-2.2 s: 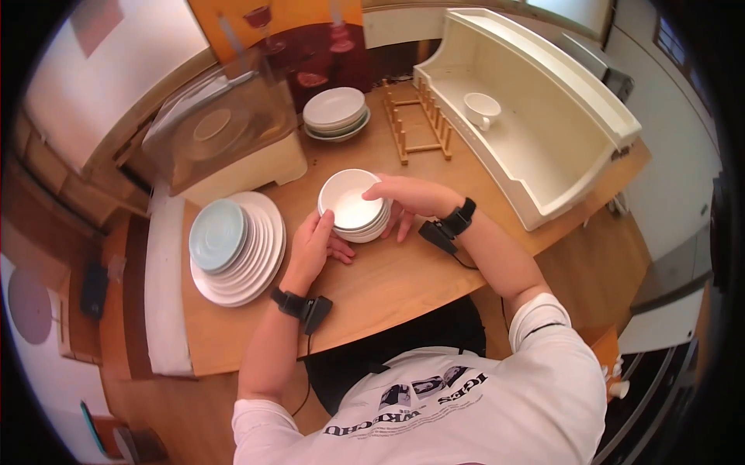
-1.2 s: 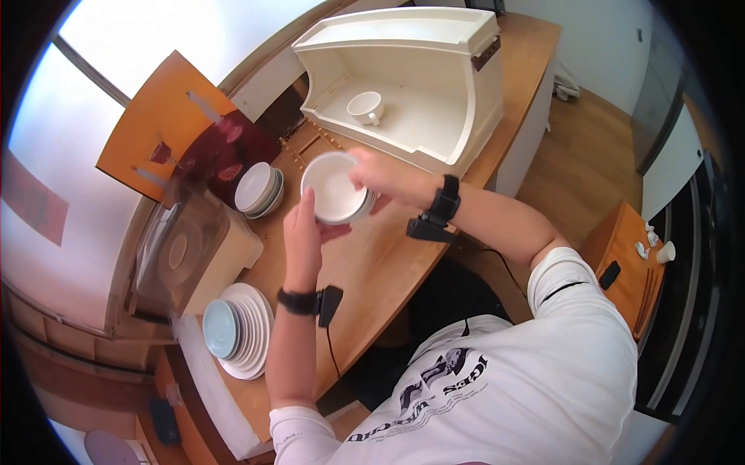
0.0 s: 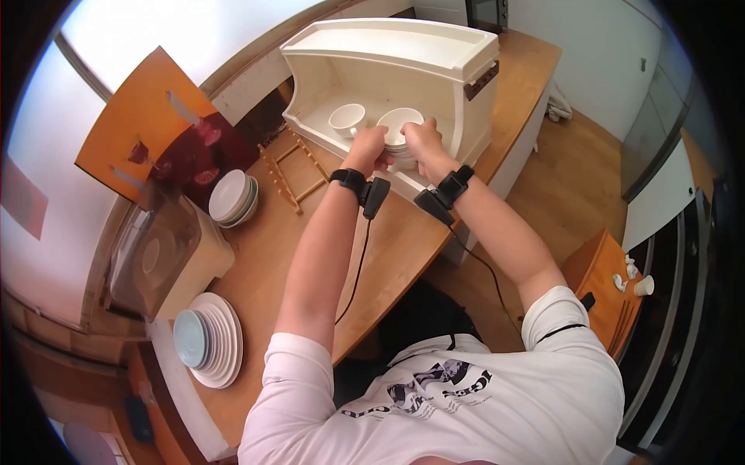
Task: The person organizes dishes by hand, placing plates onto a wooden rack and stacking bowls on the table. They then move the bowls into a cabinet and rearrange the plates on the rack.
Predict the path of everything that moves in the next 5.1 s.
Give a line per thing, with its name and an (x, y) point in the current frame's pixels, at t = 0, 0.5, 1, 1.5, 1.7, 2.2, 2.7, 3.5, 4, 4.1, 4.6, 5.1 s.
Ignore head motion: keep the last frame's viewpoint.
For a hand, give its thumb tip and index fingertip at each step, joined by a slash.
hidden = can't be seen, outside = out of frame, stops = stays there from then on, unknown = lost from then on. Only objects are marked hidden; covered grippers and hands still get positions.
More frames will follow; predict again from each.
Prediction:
wooden plate rack: (293, 170) (293, 170) (293, 170) (293, 170) (285, 171) (259, 219) (277, 222) (261, 262) (268, 258) stops
light blue plate: (190, 337) (190, 337) (190, 337) (190, 337) (190, 337) (190, 337) (190, 337) (190, 337) (191, 337) (192, 336) (187, 294) (261, 223)
left hand: (385, 126)/(388, 140) (327, 169)/(333, 173) (265, 277)/(270, 280) (265, 281)/(270, 284) (263, 282)/(269, 287) (256, 281)/(249, 273) (261, 282)/(243, 271) (215, 306)/(205, 304) (205, 347)/(203, 344) (204, 345)/(203, 343) (171, 299)/(166, 296) (226, 214)/(225, 212)
right hand: (406, 130)/(425, 124) (336, 182)/(337, 154) (265, 264)/(267, 273) (270, 248)/(269, 250) (279, 210)/(277, 197) (262, 281)/(238, 254) (282, 221)/(271, 214) (267, 261)/(256, 258) (269, 234)/(265, 235) (269, 235)/(265, 236) (293, 178)/(295, 183) (293, 198)/(296, 208)

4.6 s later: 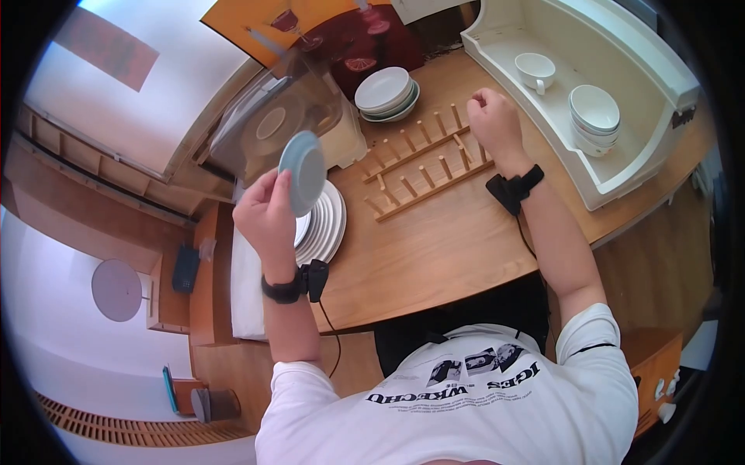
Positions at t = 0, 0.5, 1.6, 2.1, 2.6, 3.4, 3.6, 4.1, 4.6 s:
light blue plate: (303, 173) (421, 130) (446, 145) (449, 140) (448, 141) (445, 148) stops
small white plate: (300, 228) (300, 228) (300, 228) (281, 223) (290, 223) (342, 170) (386, 147) (410, 136) (423, 139)
left hand: (285, 174)/(278, 169) (392, 104)/(390, 102) (361, 186)/(349, 169) (306, 235)/(301, 229) (304, 233)/(298, 225) (307, 157)/(309, 160) (359, 124)/(358, 130) (390, 113)/(392, 120) (431, 138)/(425, 143)
right hand: (474, 100)/(472, 106) (461, 119)/(459, 132) (439, 128)/(443, 112) (443, 118)/(437, 113) (448, 118)/(445, 115) (440, 125)/(443, 125) stops

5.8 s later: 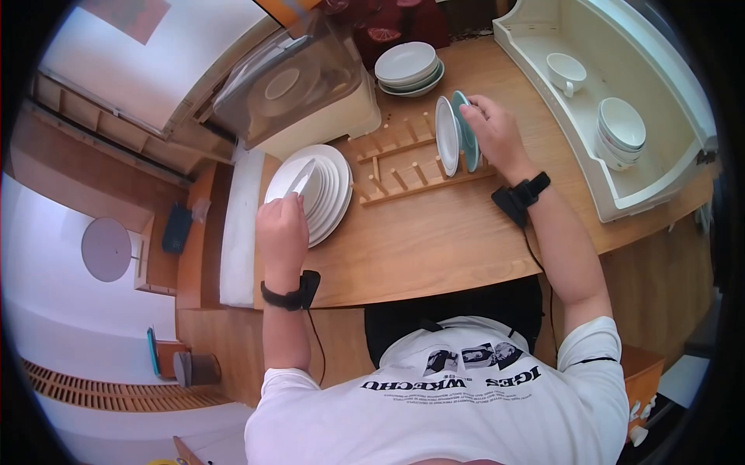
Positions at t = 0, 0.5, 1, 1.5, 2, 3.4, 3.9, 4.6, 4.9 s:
gray-rimmed white plate: (298, 186) (345, 144) (422, 123) (430, 129) (429, 140) stops
white plate: hidden (298, 202) (298, 202) (298, 202) (298, 202) (349, 144) (401, 137) (401, 139) (404, 148)
left hand: (299, 199)/(298, 198) (315, 132)/(320, 134) (412, 112)/(412, 129) (444, 137)/(435, 140) (325, 193)/(315, 185) (315, 120)/(317, 124) (382, 110)/(379, 119) (407, 130)/(399, 142) (349, 177)/(341, 178)

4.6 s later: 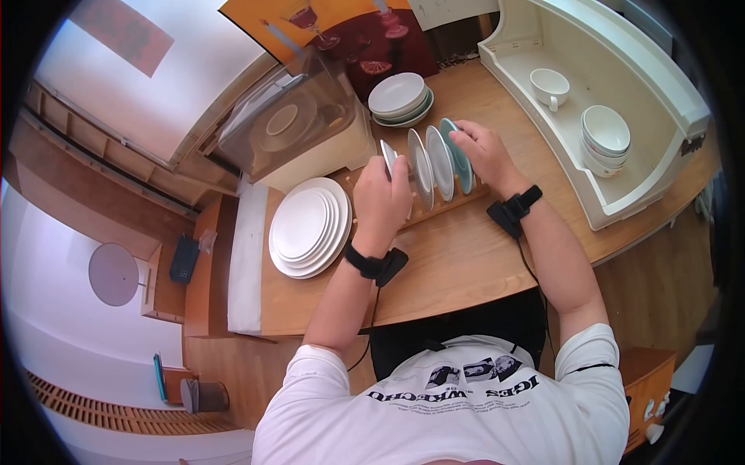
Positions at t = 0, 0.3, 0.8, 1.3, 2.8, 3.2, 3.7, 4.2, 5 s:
white plate: (300, 223) (300, 223) (301, 220) (303, 221) (370, 179) (376, 179) stops
left hand: (398, 162)/(392, 173) (348, 208)/(340, 209) (322, 243)/(319, 244) (321, 244)/(318, 237) (354, 157)/(354, 165) (378, 168)/(374, 177) (331, 216)/(320, 217) (324, 247)/(322, 250) (289, 214)/(290, 219)

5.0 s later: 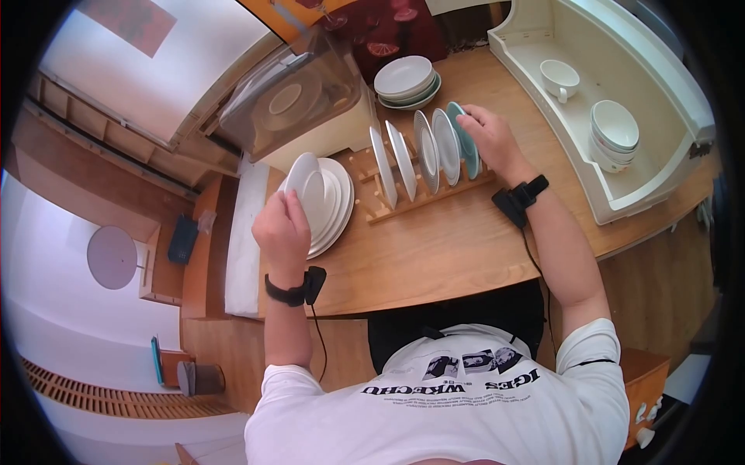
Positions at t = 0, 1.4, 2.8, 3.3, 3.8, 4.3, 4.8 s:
wooden plate rack: (421, 183) (421, 183) (431, 185) (442, 179) (449, 181) stops
light blue plate: (466, 141) (462, 137) (446, 139) (440, 139) (435, 139) (422, 141) (407, 144)
white plate: (305, 195) (356, 162) (350, 171) (357, 167) (348, 169) stops
left hand: (290, 193)/(291, 198) (342, 157)/(343, 166) (350, 176)/(354, 155) (347, 165)/(359, 150) (361, 184)/(352, 158) stops
right hand: (461, 115)/(457, 114) (461, 116)/(457, 113) (465, 115)/(463, 105) (467, 114)/(456, 96) (469, 113)/(456, 98) (455, 124)/(445, 100) (446, 130)/(439, 102)

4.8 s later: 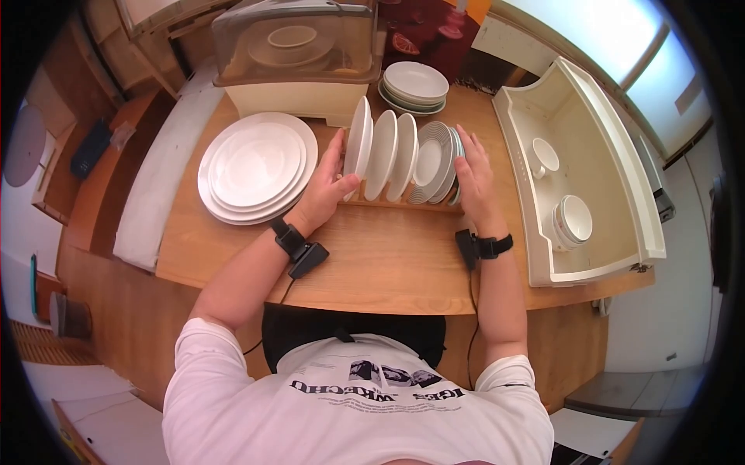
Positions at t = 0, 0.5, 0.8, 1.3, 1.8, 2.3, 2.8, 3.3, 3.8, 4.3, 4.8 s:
light blue plate: (458, 164) (468, 169) (468, 169) (439, 169) stops
white plate: (357, 148) (358, 147) (359, 148) (357, 148) (358, 147) (355, 145) (350, 137) (340, 138) (330, 138) (336, 147) (355, 145)
left hand: (358, 173)/(340, 132) (357, 173)/(342, 132) (359, 173)/(343, 132) (359, 175)/(343, 130) (361, 176)/(344, 130) (352, 168)/(349, 131) (331, 155)/(345, 131) (338, 155)/(339, 122) (326, 151)/(339, 119) (324, 153)/(336, 119) (357, 167)/(342, 123)
right hand: (458, 158)/(459, 130) (480, 157)/(478, 132) (483, 162)/(481, 137) (419, 151)/(442, 122) (376, 149)/(400, 114) (354, 147)/(375, 112) (330, 146)/(361, 109) (305, 158)/(342, 109) (308, 162)/(332, 114) (356, 165)/(353, 117) (376, 158)/(382, 114)

